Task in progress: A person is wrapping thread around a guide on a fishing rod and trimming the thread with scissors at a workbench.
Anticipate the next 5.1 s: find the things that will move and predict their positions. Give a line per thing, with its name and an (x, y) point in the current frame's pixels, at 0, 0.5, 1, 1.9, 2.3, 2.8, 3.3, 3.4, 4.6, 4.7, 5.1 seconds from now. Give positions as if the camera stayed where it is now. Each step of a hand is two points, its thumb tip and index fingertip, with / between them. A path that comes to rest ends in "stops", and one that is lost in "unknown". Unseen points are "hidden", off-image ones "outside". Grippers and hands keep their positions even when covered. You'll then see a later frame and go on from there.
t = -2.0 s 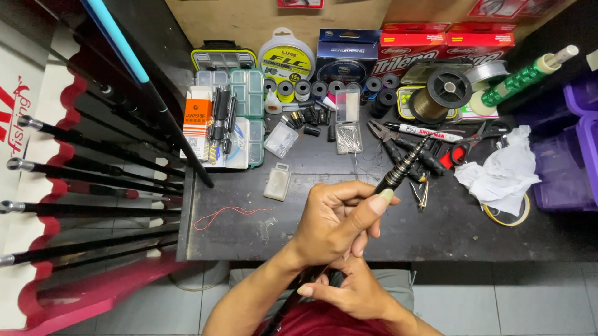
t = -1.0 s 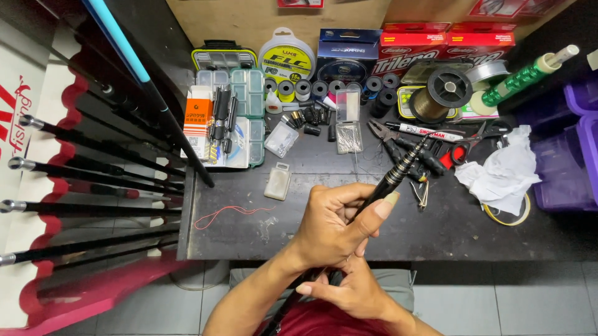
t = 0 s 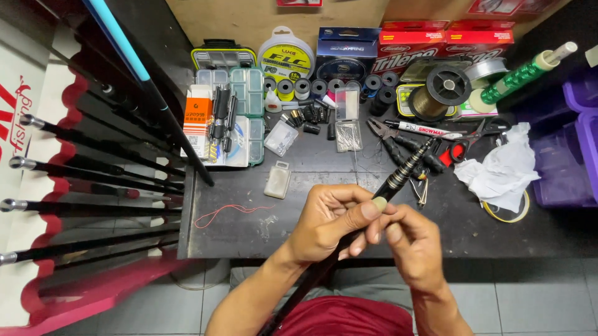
black telescopic fishing rod: (344, 241) (359, 246) (364, 246) (365, 232) (357, 239) (356, 240) (275, 246) (265, 248) (248, 240) (248, 239) (252, 237)
long thin metal needle tool: (355, 168) (355, 168) (355, 168) (355, 168) (355, 168) (355, 168) (355, 157) (355, 157) (284, 143) stops
left hand: (376, 209)/(393, 211) (383, 213)/(395, 236) (397, 221)/(402, 219) (400, 223)/(394, 198) (382, 216)/(391, 205) (384, 219)/(384, 207) (289, 202)/(300, 200) (278, 203)/(287, 203) (252, 195)/(264, 193) (253, 194)/(264, 193) (258, 192)/(270, 192)
right hand: (389, 231)/(377, 234) (408, 215)/(378, 195) (415, 211)/(384, 190) (398, 222)/(380, 179) (406, 214)/(379, 182) (400, 201)/(373, 186) (349, 158)/(359, 161) (353, 158)/(365, 162) (295, 146)/(297, 145) stops

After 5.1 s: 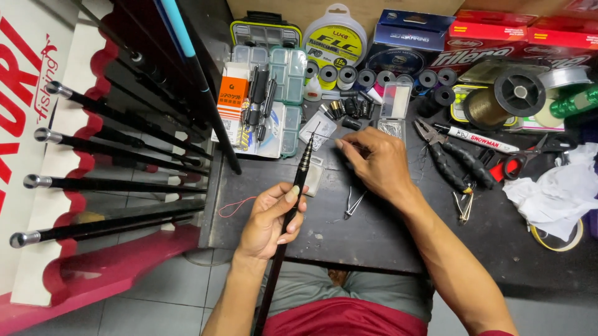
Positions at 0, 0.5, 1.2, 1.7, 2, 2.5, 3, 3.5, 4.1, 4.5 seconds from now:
black telescopic fishing rod: (283, 238) (302, 239) (358, 252) (365, 252) (364, 252) (364, 253) (331, 255) (323, 253) (363, 261) (372, 260)
long thin metal needle tool: (330, 138) (340, 144) (433, 224) (435, 220) (439, 219) (435, 220) (439, 176) (402, 167) (402, 180) (402, 188)
left hand: (294, 191)/(305, 192) (317, 192)/(326, 195) (383, 218)/(383, 218) (389, 222)/(390, 221) (386, 223)/(388, 219) (387, 224)/(389, 222) (351, 213)/(360, 210) (354, 187)/(361, 186) (444, 168)/(432, 160) (380, 229)/(369, 204)
right hand: (341, 143)/(342, 142) (346, 146)/(347, 147) (454, 237)/(456, 239) (460, 234)/(463, 234) (465, 234)/(467, 234) (460, 235)/(464, 235) (448, 193)/(448, 193) (402, 177)/(413, 179) (374, 236)/(348, 260) (406, 224)/(372, 241)

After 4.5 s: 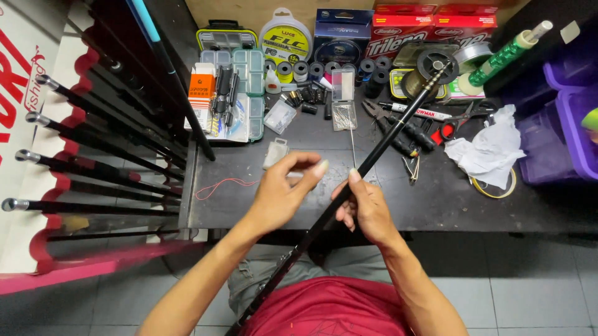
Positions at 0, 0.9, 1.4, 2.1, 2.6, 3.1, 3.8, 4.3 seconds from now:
black telescopic fishing rod: (332, 210) (314, 235) (263, 256) (334, 295) (380, 258) (373, 217) (373, 205) (375, 200)
left hand: (324, 167)/(319, 155) outside unknown
right hand: (354, 173)/(331, 196) (364, 185)/(339, 202) (298, 231)/(289, 228) (434, 269)/(417, 265) (531, 242)/(522, 237) (512, 220)/(508, 214) (492, 216)/(496, 204) (491, 212)/(494, 200)

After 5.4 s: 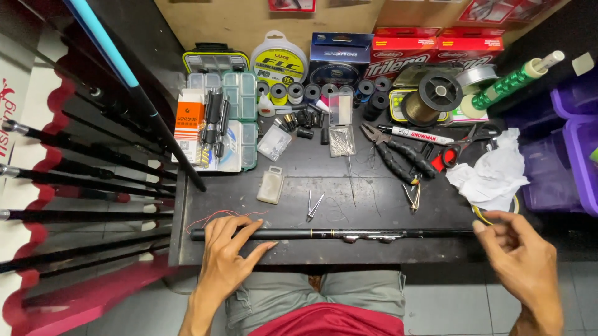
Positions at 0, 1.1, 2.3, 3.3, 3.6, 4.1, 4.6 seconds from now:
large black spool of gold line: (432, 98) (468, 86) (524, 83) (550, 69) (550, 67) (543, 85) (592, 58)
thin strand of fishing line: hidden hidden (382, 168) (356, 171) (344, 178) (369, 176) (451, 158)
left hand: (272, 242)/(262, 224) (357, 180)/(352, 165) (296, 250)/(314, 262) (217, 277)/(234, 282) (199, 289)/(217, 293) (264, 277)/(264, 258) (374, 210)/(377, 229)
right hand: (479, 226)/(484, 217) (442, 86)/(513, 59) (500, 85)/(592, 59) (527, 68)/(581, 55) (528, 66)/(565, 57) (521, 104)/(577, 77) outside

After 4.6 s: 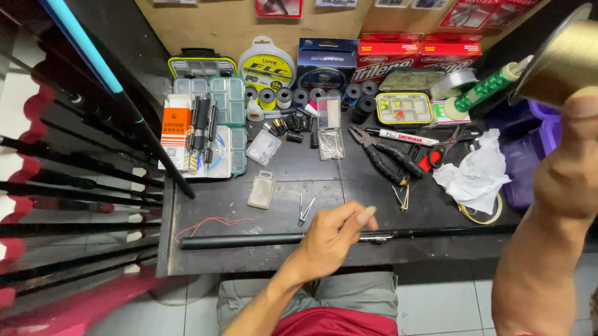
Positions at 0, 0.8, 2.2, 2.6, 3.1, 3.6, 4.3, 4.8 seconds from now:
large black spool of gold line: (565, 63) (414, 104) stops
thin strand of fishing line: (439, 161) (273, 233) (324, 217) (324, 173) (297, 165) (300, 172) (371, 177) (381, 186)
left hand: (367, 214)/(370, 232) (223, 283)/(242, 307) (232, 260)/(247, 290) (254, 187)/(276, 221) (279, 129)/(307, 160) (203, 167)/(224, 194) (235, 195)/(239, 214) (230, 212)/(231, 224)
right hand: (582, 124)/(581, 104) (401, 111)/(435, 77) (416, 183)/(417, 186) (395, 165)/(403, 142) (321, 209)/(295, 220) (405, 178)/(395, 186) (545, 156)/(532, 159) (597, 159)/(562, 145)

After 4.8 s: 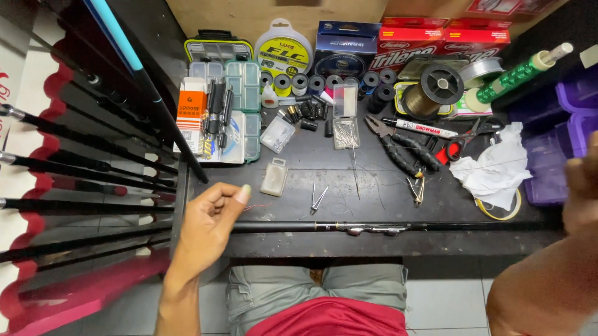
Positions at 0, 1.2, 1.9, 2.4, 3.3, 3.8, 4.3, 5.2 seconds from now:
thin strand of fishing line: (402, 173) (300, 176) (265, 162) (328, 167) (309, 177) (364, 175) (442, 183) (348, 181)
left hand: (246, 194)/(247, 207) (157, 161)/(201, 172) (101, 129)/(133, 154) (232, 167)/(238, 183) (244, 186)/(241, 176) (300, 187)/(294, 181) (435, 223)/(428, 177) (321, 196)/(319, 182)
right hand: outside (346, 200)/(341, 200) (344, 193)/(336, 184) (430, 177)/(425, 168) (370, 181)/(375, 182) (454, 175)/(453, 183) (473, 186)/(473, 188) (376, 175)/(383, 177)

